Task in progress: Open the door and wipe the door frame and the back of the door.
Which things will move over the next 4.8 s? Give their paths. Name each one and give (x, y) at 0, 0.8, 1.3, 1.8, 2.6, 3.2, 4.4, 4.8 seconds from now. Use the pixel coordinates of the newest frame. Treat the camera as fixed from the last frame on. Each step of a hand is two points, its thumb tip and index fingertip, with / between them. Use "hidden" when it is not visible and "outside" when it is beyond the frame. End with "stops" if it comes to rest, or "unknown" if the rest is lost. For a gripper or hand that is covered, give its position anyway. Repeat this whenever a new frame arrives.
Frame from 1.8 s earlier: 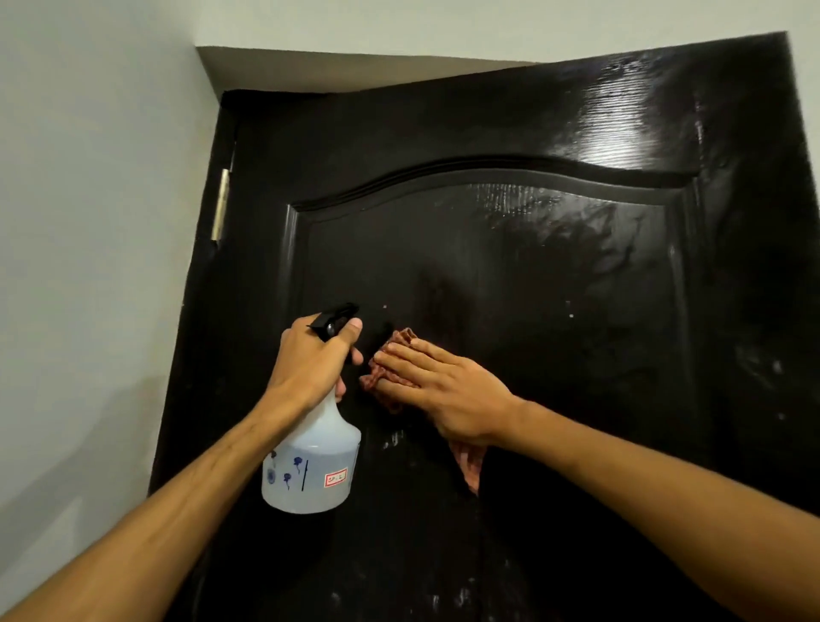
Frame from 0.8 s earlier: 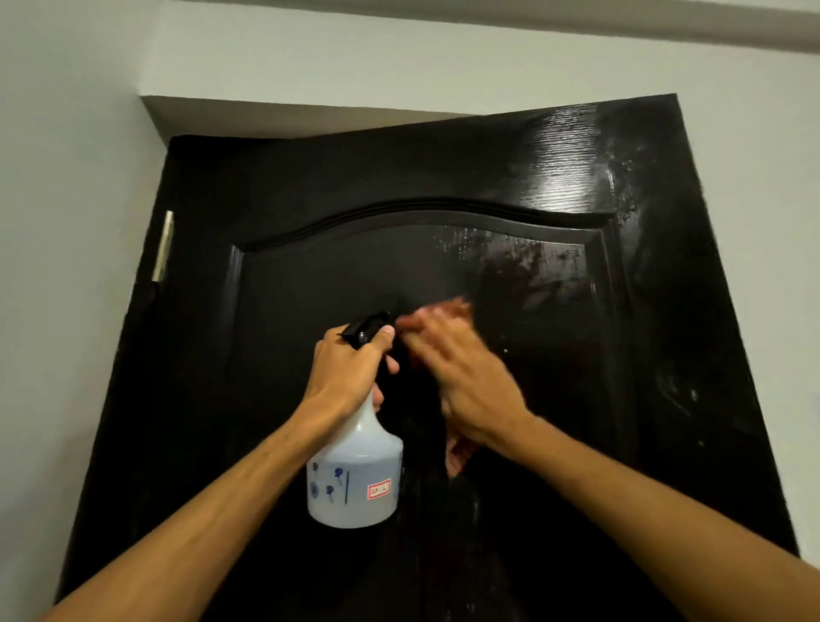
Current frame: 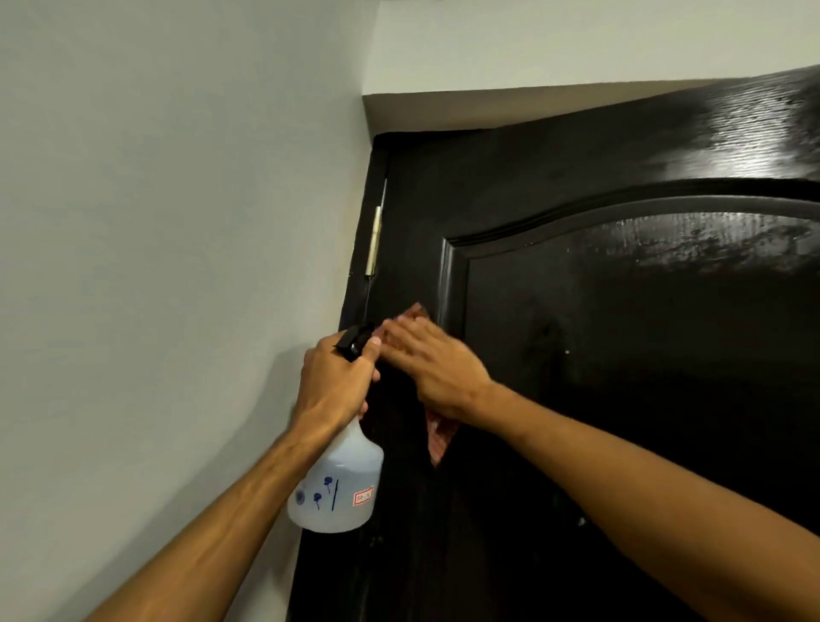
translucent spray bottle with black trigger: (337, 462) (463, 501) outside outside outside outside outside outside
red checked cloth: (425, 369) (609, 356) outside outside outside outside (470, 581) (384, 535)
left hand: (372, 333)/(375, 346) (507, 358)/(508, 368) outside outside outside outside (415, 574)/(419, 584) (344, 550)/(344, 552)
right hand: (418, 377)/(377, 338) (606, 374)/(574, 319) outside outside outside outside outside/(435, 565) (396, 562)/(348, 518)

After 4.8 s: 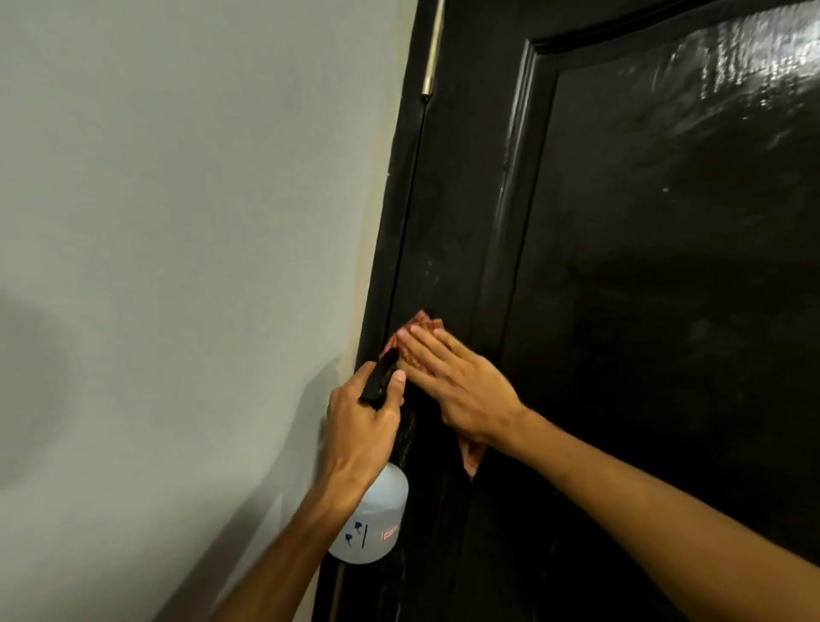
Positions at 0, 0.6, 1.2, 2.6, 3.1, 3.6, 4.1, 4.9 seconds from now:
translucent spray bottle with black trigger: (369, 494) (341, 512) (344, 579) outside outside outside outside outside
red checked cloth: (433, 365) (437, 301) (427, 464) (617, 529) (759, 540) outside outside outside
left hand: (400, 367)/(398, 372) (363, 390)/(367, 403) (373, 447)/(374, 457) (550, 509)/(550, 519) (672, 542)/(665, 549) outside outside outside
right hand: (444, 388)/(399, 349) (445, 329)/(416, 277) (436, 488)/(413, 459) (635, 610)/(610, 534) (802, 618)/(759, 530) outside outside outside

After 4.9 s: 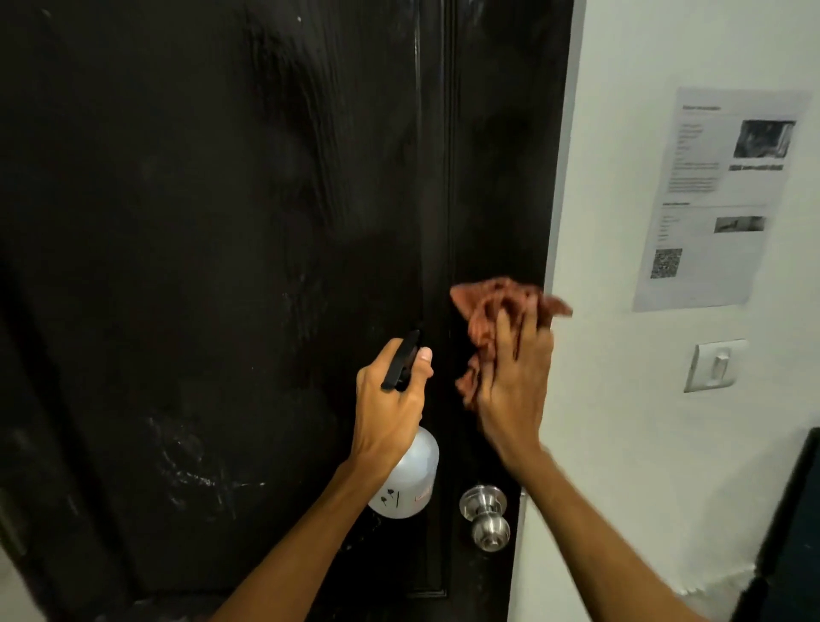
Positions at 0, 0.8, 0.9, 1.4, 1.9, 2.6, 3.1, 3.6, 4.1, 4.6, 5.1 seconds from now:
translucent spray bottle with black trigger: (404, 455) (211, 472) (164, 476) (19, 500) outside outside outside outside (87, 580) (166, 573) (256, 568)
red checked cloth: (500, 323) (302, 346) (285, 310) (201, 252) (83, 348) outside (65, 425) (164, 473) (258, 415) (327, 419) (347, 421)
left hand: (424, 348)/(428, 365) (220, 355)/(232, 370) (179, 357)/(193, 369) (42, 385)/(49, 397) outside outside outside outside (118, 473)/(121, 473) (185, 470)/(190, 475) (273, 470)/(279, 480)
right hand: (485, 346)/(509, 307) (302, 389)/(288, 334) (285, 352)/(276, 299) (194, 303)/(186, 238) (116, 392)/(60, 345) (16, 442)/outside (101, 442)/(65, 419) (204, 498)/(155, 468) (264, 455)/(257, 400) (308, 457)/(309, 414) (352, 455)/(353, 408)

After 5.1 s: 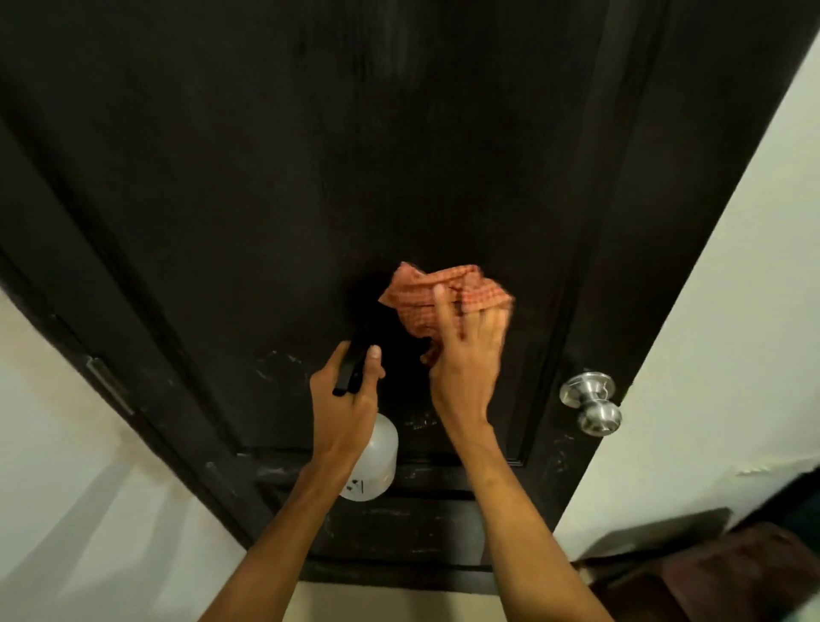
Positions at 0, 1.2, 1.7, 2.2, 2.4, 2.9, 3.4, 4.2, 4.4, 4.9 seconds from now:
translucent spray bottle with black trigger: (369, 442) (433, 450) (477, 452) (426, 460) (363, 465) (188, 488) (103, 519) (124, 519) (187, 518) (261, 543)
red checked cloth: (445, 300) (443, 269) (508, 282) (571, 295) (463, 302) (270, 298) (180, 383) (260, 371) (308, 376) (306, 447)
left hand: (373, 349)/(380, 360) (442, 358)/(446, 356) (503, 363)/(506, 366) (441, 359)/(443, 375) (358, 372)/(368, 376) (180, 403)/(182, 396) (91, 443)/(108, 436) (137, 442)/(139, 436) (195, 442)/(205, 441) (249, 480)/(258, 483)
right hand: (449, 337)/(455, 284) (427, 304)/(437, 250) unknown

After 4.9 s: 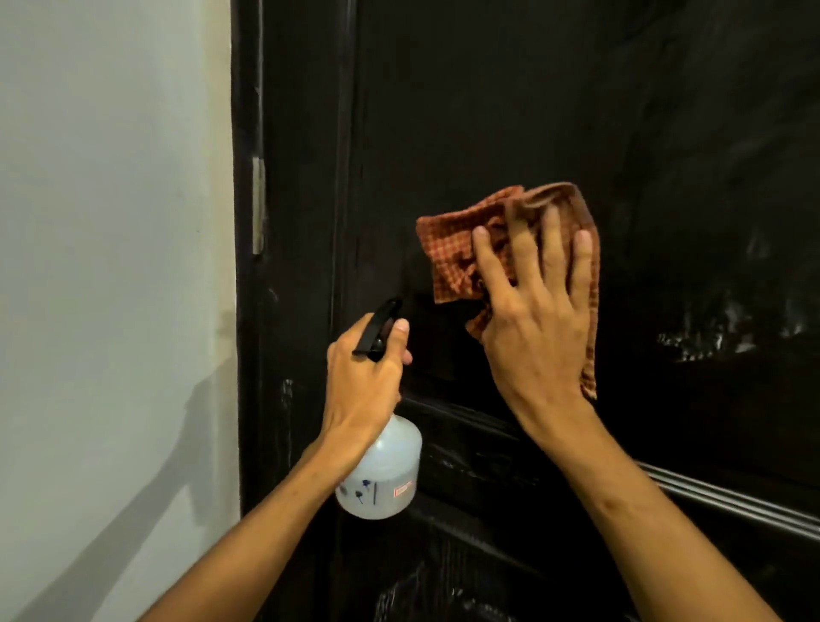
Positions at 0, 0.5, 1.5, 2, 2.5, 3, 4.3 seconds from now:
translucent spray bottle with black trigger: (381, 445) (312, 523) (91, 484) (146, 516) (185, 569) outside (540, 585)
red checked cloth: (512, 263) (638, 288) (498, 238) (383, 224) (321, 348) (466, 340) outside
left hand: (400, 320)/(408, 333) (346, 377)/(362, 409) (206, 253)/(247, 314) (225, 321)/(254, 348) (229, 404)/(244, 416) (255, 424)/(268, 455) (653, 368)/(653, 419)
right hand: (486, 308)/(498, 224) (557, 361)/(597, 248) (485, 317)/(442, 196) (360, 277)/(349, 198) (297, 389)/(284, 342) (498, 409)/(464, 306) outside

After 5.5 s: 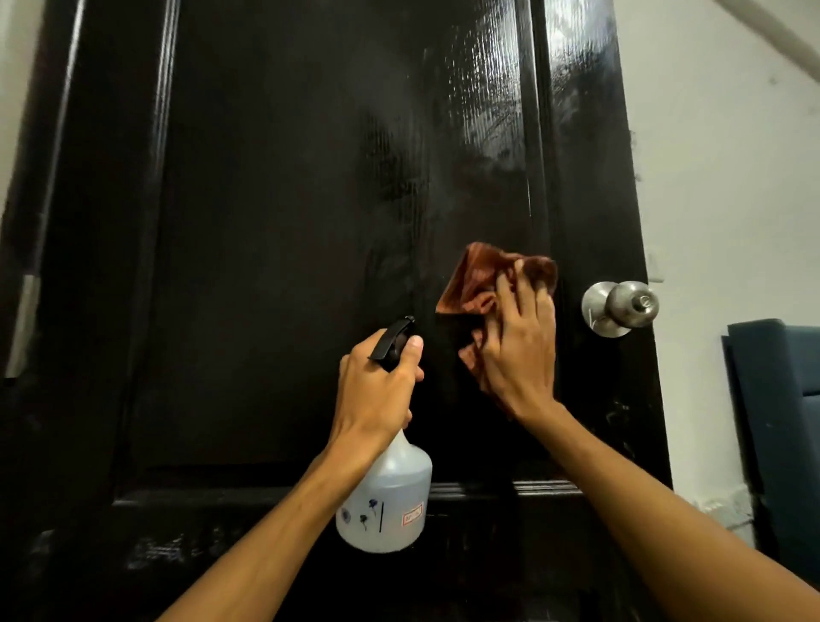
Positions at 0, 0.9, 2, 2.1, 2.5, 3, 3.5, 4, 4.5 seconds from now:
translucent spray bottle with black trigger: (386, 471) (288, 452) (476, 557) (452, 578) outside outside outside outside outside
red checked cloth: (495, 298) (393, 334) (552, 442) (568, 439) (502, 481) (453, 504) (244, 509) (125, 427) (74, 598)
left hand: (413, 334)/(418, 357) (324, 316)/(328, 339) (507, 409)/(512, 426) (483, 426)/(487, 442) (371, 480)/(375, 498) (287, 525)/(291, 548) (117, 542)/(120, 559) outside outside
right hand: (489, 317)/(505, 277) (400, 365)/(405, 309) (538, 474)/(533, 412) (555, 458)/(554, 399) (481, 492)/(492, 459) (423, 510)/(443, 473) (239, 555)/(207, 481) (84, 488)/(76, 421) outside

